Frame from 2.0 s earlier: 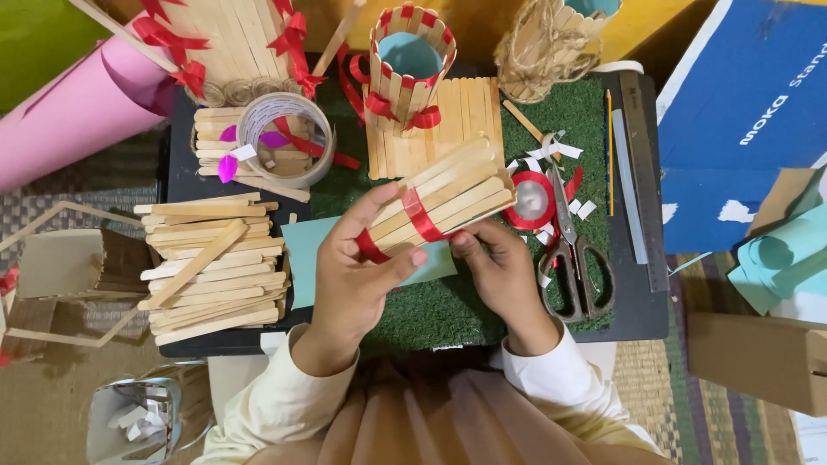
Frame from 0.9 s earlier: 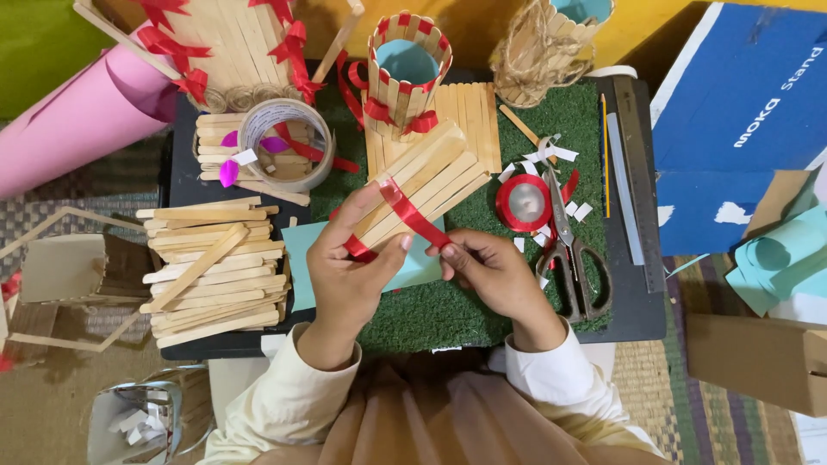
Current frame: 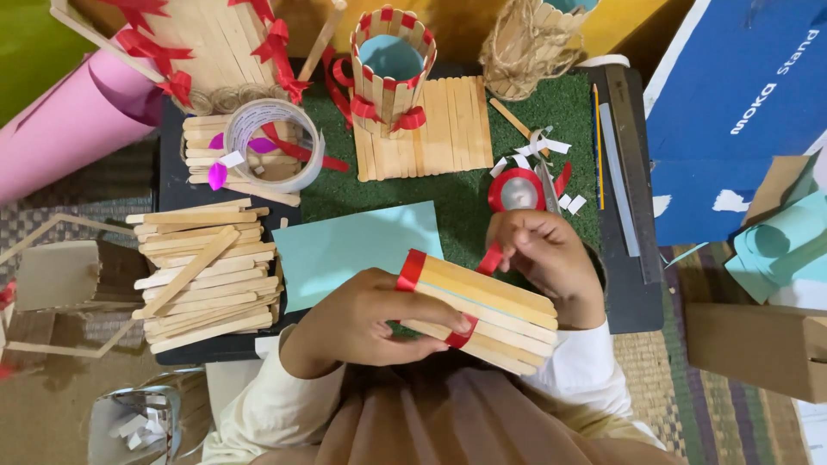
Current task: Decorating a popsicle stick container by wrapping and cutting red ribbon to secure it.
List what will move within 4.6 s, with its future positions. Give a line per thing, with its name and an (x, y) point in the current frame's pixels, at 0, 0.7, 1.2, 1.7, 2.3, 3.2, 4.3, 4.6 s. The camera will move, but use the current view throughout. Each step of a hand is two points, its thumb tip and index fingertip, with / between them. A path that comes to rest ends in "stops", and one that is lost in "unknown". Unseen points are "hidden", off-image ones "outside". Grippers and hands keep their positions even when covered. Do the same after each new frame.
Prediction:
popsicle stick container with red bands: (476, 314) (461, 272) (456, 266) (439, 257) (435, 255) (429, 255) (405, 235) (405, 233)
short red ribbon strip: (463, 329) (471, 287) (456, 271) (440, 253) (430, 252) (426, 253) (405, 236) (403, 233)
left hand: (443, 340)/(464, 329) (447, 301)/(478, 274) (443, 264)/(457, 239) (426, 254)/(436, 238) (418, 254)/(430, 234) (414, 250)/(426, 231) (384, 241)/(394, 226) (388, 237)/(400, 216)
right hand: (515, 231)/(504, 254) (486, 250)/(489, 233) (474, 248)/(471, 247) (461, 252)/(450, 263) (450, 252)/(436, 268) (445, 253)/(431, 269) (410, 276)/(416, 278) (436, 312)/(419, 248)

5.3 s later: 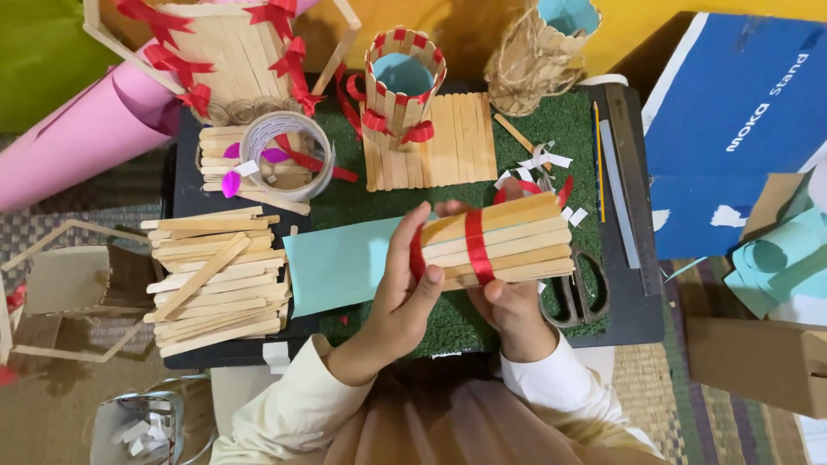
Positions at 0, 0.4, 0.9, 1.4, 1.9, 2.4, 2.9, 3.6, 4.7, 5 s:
popsicle stick container with red bands: (491, 243) (467, 275) (446, 253) (435, 242) (418, 224) (401, 216) stops
short red ribbon strip: (477, 245) hidden hidden hidden hidden (397, 242) stops
roll of red ribbon: (519, 190) (519, 190) (519, 190) (519, 190) (519, 190) (528, 205) (509, 219) (523, 221) stops
small white piece of double-sided tape: (247, 168) (247, 168) (247, 168) (247, 168) (247, 168) (247, 168) (247, 168) (247, 168) (317, 239) (346, 269)
left hand: (433, 271)/(426, 206) (487, 343)/(452, 201) (473, 307)/(455, 206) (470, 293)/(449, 207) (463, 265)/(409, 179) (330, 278)/(295, 221) (412, 300)/(398, 294) (268, 233)/(274, 221) (240, 172)/(242, 173) (326, 268)/(343, 273)
right hand: (485, 292)/(519, 203) (437, 317)/(463, 230) (428, 301)/(438, 219) (429, 280)/(435, 214) (546, 220)/(547, 192) (498, 222)/(529, 173) (486, 247)/(510, 177) (642, 188)/(634, 174) (599, 250)/(590, 233) (598, 251)/(594, 237)

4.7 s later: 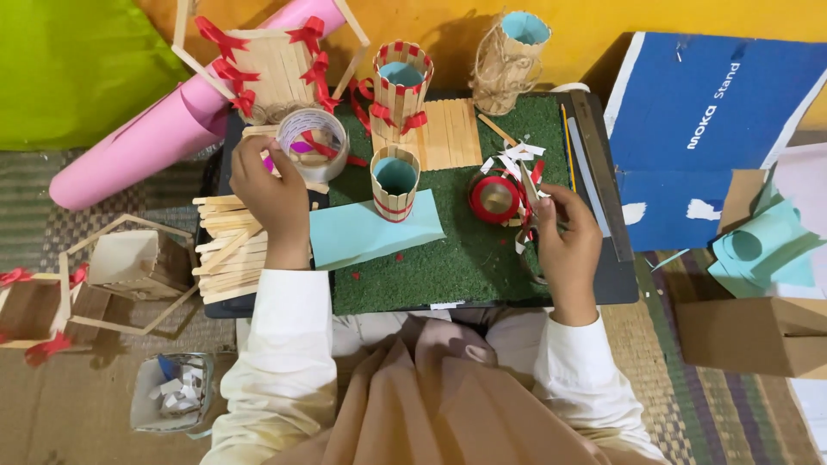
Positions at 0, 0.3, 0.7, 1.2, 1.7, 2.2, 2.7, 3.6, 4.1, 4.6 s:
roll of red ribbon: (495, 198) (495, 198) (495, 198) (499, 201) (493, 200) (482, 205) (470, 204) stops
small white piece of double-sided tape: (327, 174) (348, 184) (411, 191) (463, 196) (475, 192) (444, 189) (456, 204) (273, 254) (453, 220) (281, 180)
left hand: (270, 142)/(272, 140) (333, 185)/(345, 187) (454, 230)/(475, 212) (472, 234)/(490, 221) (478, 222)/(480, 230) (458, 227)/(457, 228) (482, 253)/(471, 255) (393, 273)/(366, 256) (459, 257)/(467, 248) (341, 233)/(362, 210)
right hand: (548, 201)/(540, 187) (546, 200)/(541, 186) (533, 191)/(529, 174) (523, 182)/(523, 176) (513, 211)/(507, 204) (602, 193)/(586, 192) (508, 210)/(529, 182) (489, 245)/(473, 222) (459, 271)/(468, 237) (501, 264)/(496, 223)

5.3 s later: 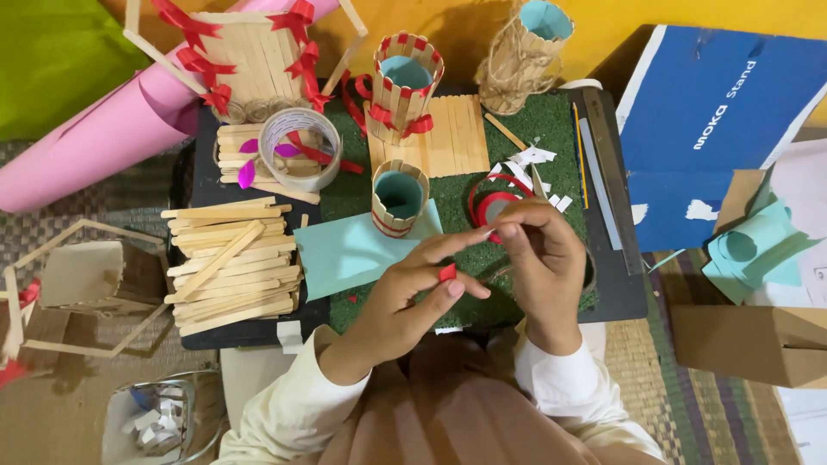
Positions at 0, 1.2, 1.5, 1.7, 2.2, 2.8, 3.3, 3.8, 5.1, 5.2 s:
roll of red ribbon: (499, 211) (496, 191) (491, 195) (493, 202) (498, 197) (508, 192) stops
small white piece of double-sided tape: (491, 234) (469, 214) (495, 202) (497, 201) (475, 206) (464, 253) stops
left hand: (463, 288)/(485, 300) (444, 248)/(447, 239) (435, 249)/(435, 238) (426, 251)/(429, 239) (435, 254)/(433, 243) (443, 242)/(443, 240) (453, 241)/(454, 236) (451, 244)/(456, 236) stops
right hand: (501, 227)/(502, 222) (480, 256)/(496, 217) (441, 269)/(493, 205) (453, 274)/(500, 203) (450, 282)/(484, 211) (467, 256)/(479, 218) (468, 243)/(496, 214) (466, 243)/(493, 213) (467, 249)/(493, 217) (468, 250)/(493, 217)

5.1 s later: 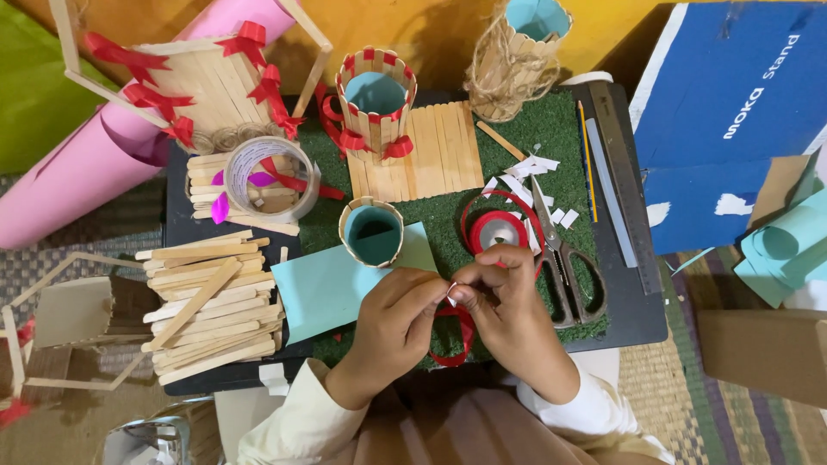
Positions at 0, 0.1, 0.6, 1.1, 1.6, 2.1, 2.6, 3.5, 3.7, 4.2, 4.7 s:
small white piece of double-sided tape: (451, 294) (452, 295) (444, 285) (437, 275) (435, 275) (432, 275) (431, 277) (440, 290) (448, 281) (446, 282) (440, 290)
left hand: (440, 299)/(446, 287) (440, 299)/(446, 285) (445, 301)/(460, 298) (428, 276)/(440, 281) (435, 277)/(436, 288) (422, 275)/(427, 293) (420, 277)/(428, 290) (441, 287)/(436, 305) (437, 288)/(423, 277) (435, 299)/(438, 283) (427, 307)/(427, 294)
right hand: (458, 292)/(485, 259) (459, 293)/(485, 258) (455, 294)/(485, 256) (447, 288)/(467, 240) (442, 285)/(464, 238) (441, 288)/(452, 243) (451, 283)/(442, 274) (452, 303)/(453, 305) (458, 291)/(460, 297) (454, 299)/(454, 291) (447, 308)/(447, 298)

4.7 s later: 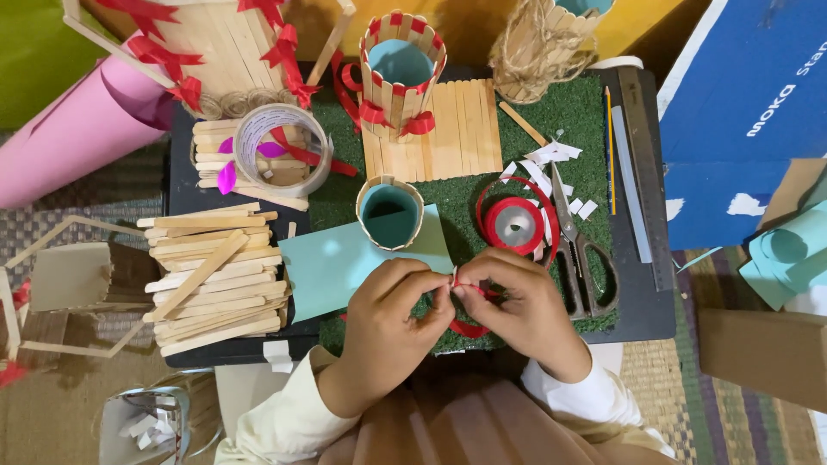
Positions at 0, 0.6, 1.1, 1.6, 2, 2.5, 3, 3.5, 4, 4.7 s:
popsicle stick container with red bands: (389, 213) (389, 213) (389, 213) (389, 213) (389, 213) (389, 213) (389, 213) (382, 215) (406, 322) (418, 317)
short red ribbon strip: hidden hidden hidden hidden hidden hidden hidden hidden (402, 346) (426, 338)
small white piece of double-sided tape: (455, 276) (447, 281) (441, 293) hidden hidden hidden hidden hidden hidden hidden
left hand: (442, 294)/(443, 281) (437, 296)/(439, 293) (433, 309)/(426, 299) (435, 310)/(426, 303) (435, 308)/(436, 309) (421, 323)/(436, 314) (413, 287)/(417, 277) (380, 236)/(388, 245) (402, 300)/(409, 306) (428, 301)/(445, 288)
right hand: (460, 295)/(461, 285) (458, 297)/(456, 287) (474, 298)/(474, 290) (487, 263)/(491, 255) (459, 289)/(466, 294) (456, 300)/(438, 289) (451, 285)/(452, 277) (485, 271)/(470, 267) (471, 305)/(464, 308) (451, 294)/(456, 298)

